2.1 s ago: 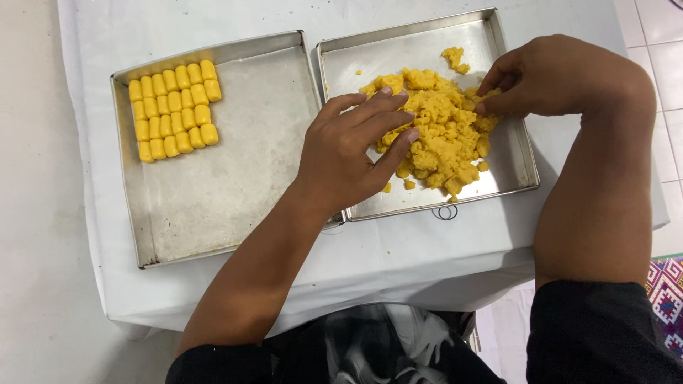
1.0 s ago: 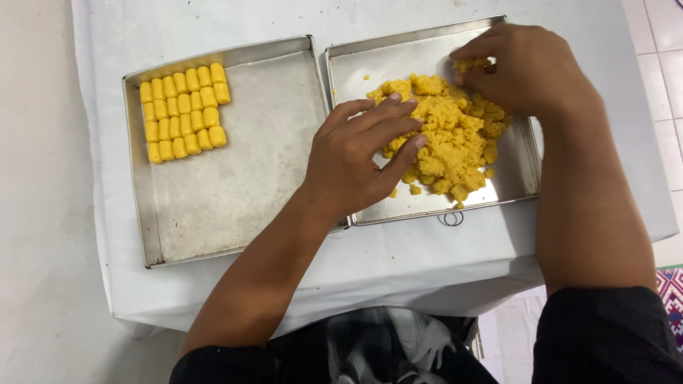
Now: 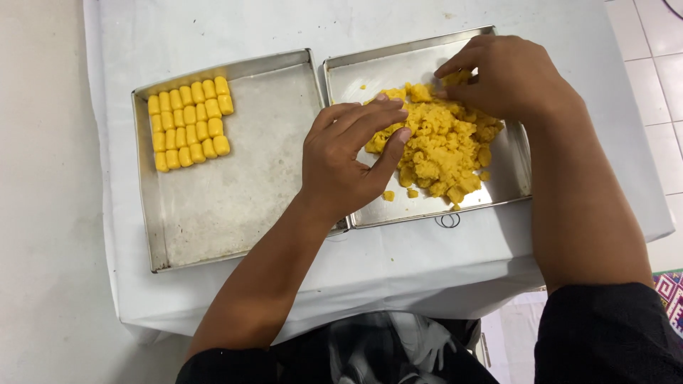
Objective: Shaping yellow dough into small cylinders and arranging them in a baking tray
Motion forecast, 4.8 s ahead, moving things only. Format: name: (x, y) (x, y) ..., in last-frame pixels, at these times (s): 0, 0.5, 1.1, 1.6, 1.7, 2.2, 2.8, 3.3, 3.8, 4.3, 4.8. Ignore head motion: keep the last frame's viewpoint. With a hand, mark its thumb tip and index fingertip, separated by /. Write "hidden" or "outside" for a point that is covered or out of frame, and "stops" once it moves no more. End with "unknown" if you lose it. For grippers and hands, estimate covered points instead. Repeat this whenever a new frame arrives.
yellow dough piece: (456, 78) (456, 75) (342, 101) hidden hidden hidden (355, 115) (353, 101) (327, 108) (326, 100) (343, 104)
left hand: (405, 131)/(402, 118) (406, 133)/(389, 84) (329, 53)/(386, 30) (286, 85)/(371, 52) (262, 93)/(343, 47) (283, 90)/(350, 36) (362, 95)/(396, 69) (369, 96)/(399, 75) (382, 104)/(390, 77) (375, 101)/(385, 74) (390, 106)/(394, 80)
right hand: (444, 91)/(443, 74) (468, 85)/(460, 71) (396, 98)/(374, 84) (333, 164)/(318, 90) (323, 207)/(303, 126) (335, 215)/(305, 153) (413, 90)/(400, 22) (401, 90)/(397, 82) (396, 86)/(381, 51) (398, 75)/(398, 69) (392, 90)/(398, 76)

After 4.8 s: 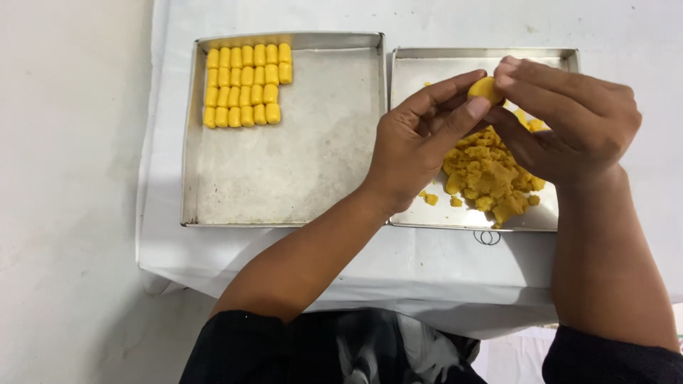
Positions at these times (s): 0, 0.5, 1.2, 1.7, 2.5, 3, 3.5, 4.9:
yellow dough piece: (486, 92) (471, 91) hidden hidden hidden (414, 116) (376, 144) (436, 148)
left hand: (475, 110)/(481, 84) (456, 98)/(479, 75) (380, 85)/(470, 60) (361, 80)/(462, 40) (289, 73)/(390, 1) (300, 79)/(404, 10) (298, 64)/(394, 4) (377, 71)/(477, 55)
right hand: (484, 93)/(500, 80) (549, 82)/(545, 70) (420, 174)/(411, 103) (410, 203)/(390, 152) (389, 237)/(366, 165) (403, 186)/(403, 109) (385, 226)/(362, 153) (433, 164)/(435, 134)

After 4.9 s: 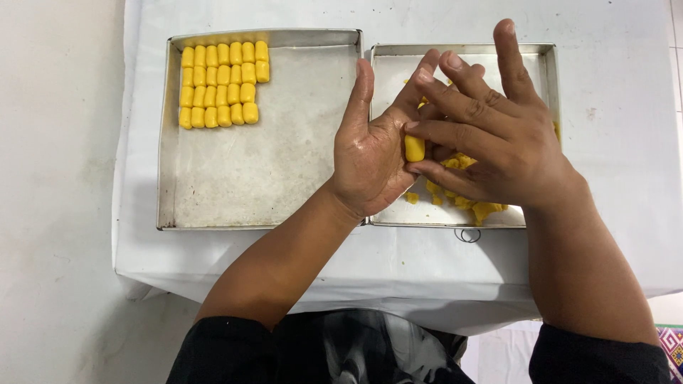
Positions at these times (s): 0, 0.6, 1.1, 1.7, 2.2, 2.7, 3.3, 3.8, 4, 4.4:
yellow dough piece: (414, 147) (403, 132) (394, 119) (415, 140) (406, 138) (397, 135) (411, 135) (427, 82) (328, 94) (269, 88)
left hand: (351, 69)/(452, 52) (293, 70)/(386, 17) (300, 72)/(392, 22) (341, 70)/(430, 44) (295, 72)/(383, 16) (309, 68)/(400, 23) (323, 74)/(405, 32) (455, 259)/(475, 155) (449, 298)/(512, 181) (455, 289)/(516, 172)
right hand: (412, 163)/(412, 132) (374, 200)/(365, 121) (399, 163)/(390, 94) (404, 150)/(410, 125) (381, 191)/(369, 124) (408, 151)/(393, 114) (412, 146)/(411, 120) (416, 95)/(428, 66) (321, 113)/(321, 83) (259, 104)/(259, 74)

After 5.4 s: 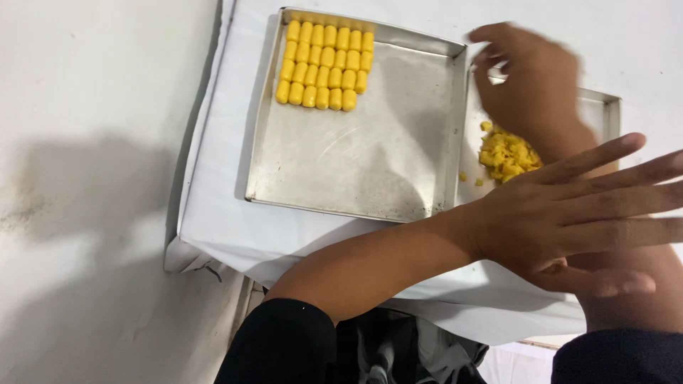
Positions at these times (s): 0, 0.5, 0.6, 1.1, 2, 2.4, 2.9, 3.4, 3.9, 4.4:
yellow dough piece: hidden (533, 120) (533, 120) (546, 125) (597, 114) (579, 114) (583, 117) (606, 114) (584, 129) (583, 147)
left hand: (603, 283)/(649, 227) (515, 109)/(535, 106) (509, 102)/(529, 104) (536, 118)/(557, 121) (562, 130)/(579, 129) (567, 132)/(585, 128) (577, 133)/(584, 133) (583, 123)/(584, 105) (589, 147)/(573, 127) (589, 152)/(581, 139)
right hand: (486, 60)/(475, 46) (561, 127)/(555, 118) (562, 120)/(554, 100) (559, 128)/(562, 118) (598, 119)/(612, 106) (576, 123)/(596, 112) (584, 127)/(593, 115) (635, 108)/(629, 93) (605, 145)/(617, 120) (583, 150)/(603, 137)

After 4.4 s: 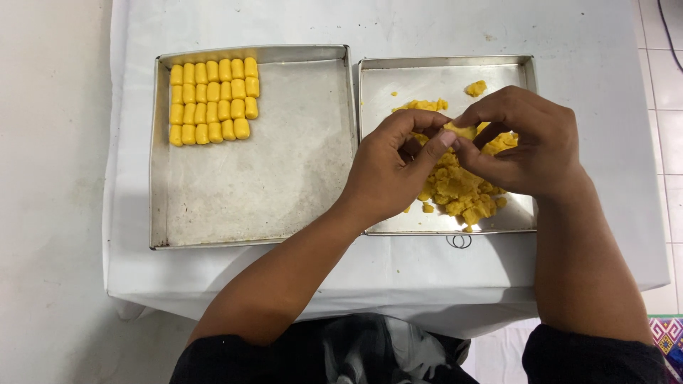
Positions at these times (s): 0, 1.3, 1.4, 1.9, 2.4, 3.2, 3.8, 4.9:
yellow dough piece: (460, 131) hidden hidden hidden hidden (382, 134) (406, 166) (398, 160)
left hand: (449, 140)/(447, 125) (309, 96)/(397, 62) (313, 97)/(409, 66) (291, 90)/(395, 43) (281, 93)/(381, 43) (285, 93)/(381, 44) (355, 89)/(445, 82) (333, 96)/(420, 75)
right hand: (453, 136)/(465, 120) (371, 230)/(351, 171) (383, 194)/(375, 130) (387, 217)/(371, 157) (359, 266)/(328, 208) (387, 178)/(385, 108) (408, 173)/(408, 149) (413, 144)/(394, 122)

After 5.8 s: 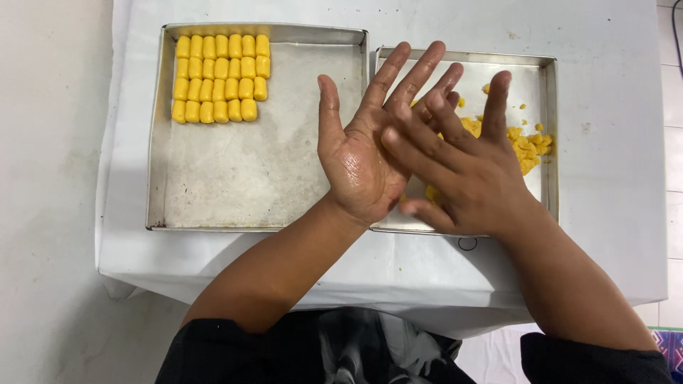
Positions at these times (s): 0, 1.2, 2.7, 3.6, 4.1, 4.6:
yellow dough piece: hidden hidden (424, 138) (474, 109) (470, 117) (466, 114)
left hand: (316, 83)/(410, 42) (324, 82)/(423, 51) (336, 76)/(438, 47) (463, 124)/(470, 110) (459, 119)/(465, 99) (454, 117)/(458, 91)
right hand: (399, 209)/(388, 134) (389, 202)/(384, 144) (427, 153)/(432, 98) (461, 123)/(486, 84) (463, 123)/(483, 99) (455, 124)/(479, 91)

